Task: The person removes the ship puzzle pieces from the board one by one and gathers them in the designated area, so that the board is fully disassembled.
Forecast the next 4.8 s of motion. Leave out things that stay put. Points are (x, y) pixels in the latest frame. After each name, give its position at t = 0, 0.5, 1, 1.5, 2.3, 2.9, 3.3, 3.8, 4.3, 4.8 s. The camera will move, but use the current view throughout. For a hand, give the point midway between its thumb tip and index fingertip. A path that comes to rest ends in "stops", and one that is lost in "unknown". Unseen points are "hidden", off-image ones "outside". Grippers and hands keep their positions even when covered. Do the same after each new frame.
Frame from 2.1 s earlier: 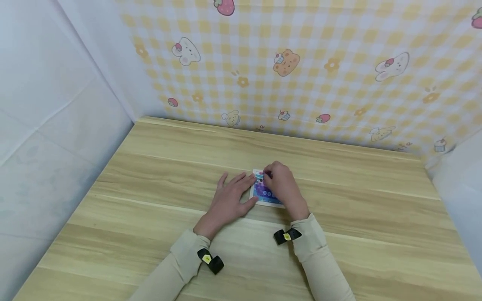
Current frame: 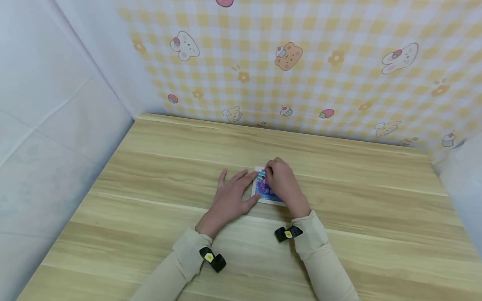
teal striped corner puzzle piece: (261, 175) (261, 175) (261, 175) (262, 177) (304, 185) stops
right hand: (264, 170) (264, 171) (261, 173) (260, 174) (305, 181) (306, 182) (306, 182) (308, 177) (271, 177) (267, 180)

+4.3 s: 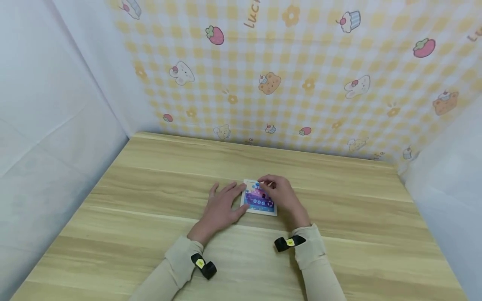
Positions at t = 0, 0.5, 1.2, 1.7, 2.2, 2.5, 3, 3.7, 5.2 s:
blue puzzle piece with cabin windows: (258, 186) (259, 187) (259, 184) (260, 184) (259, 182) (269, 176) (311, 194) stops
left hand: (244, 196) (248, 200) stops
right hand: (257, 184) (254, 188) (252, 188) (253, 185) (256, 183) (269, 176) (311, 191) (310, 191) (264, 190)

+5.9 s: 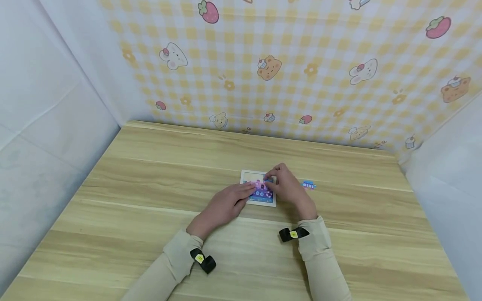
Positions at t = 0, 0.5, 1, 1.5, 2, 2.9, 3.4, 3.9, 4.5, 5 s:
light blue sky corner puzzle piece: (268, 179) (268, 179) (269, 177) (316, 175) (331, 189) stops
left hand: (250, 195) (250, 196) (250, 195) (250, 196) (250, 196) (250, 196) (250, 197) (242, 189) stops
right hand: (263, 182) (263, 181) (265, 177) (315, 173) (332, 187) (334, 181) (332, 177) (282, 176) (241, 186) (242, 186)

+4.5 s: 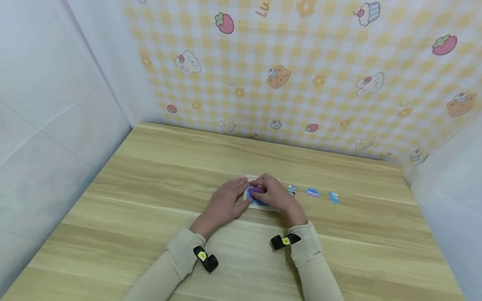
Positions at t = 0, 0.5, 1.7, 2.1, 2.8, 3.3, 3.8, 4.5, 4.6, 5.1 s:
purple ship bow puzzle piece: (254, 191) (255, 189) (256, 188) (257, 188) (257, 188) (262, 184) (297, 205) stops
right hand: (247, 189) (248, 190) (248, 189) (249, 190) (251, 189) (260, 183) (297, 205) (295, 202) stops

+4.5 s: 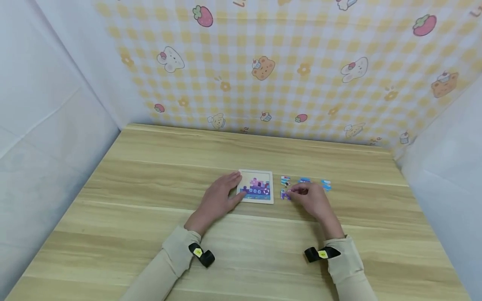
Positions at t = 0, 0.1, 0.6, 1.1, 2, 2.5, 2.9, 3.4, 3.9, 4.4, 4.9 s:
pink and purple midship puzzle piece: (255, 185) (255, 185) (255, 185) (255, 185) (255, 184) (256, 182) (255, 179) (289, 181) (310, 197) stops
right hand: (287, 194) (287, 194) (287, 192) (294, 182) (250, 183) (250, 183) (250, 179) (286, 179) (310, 194) stops

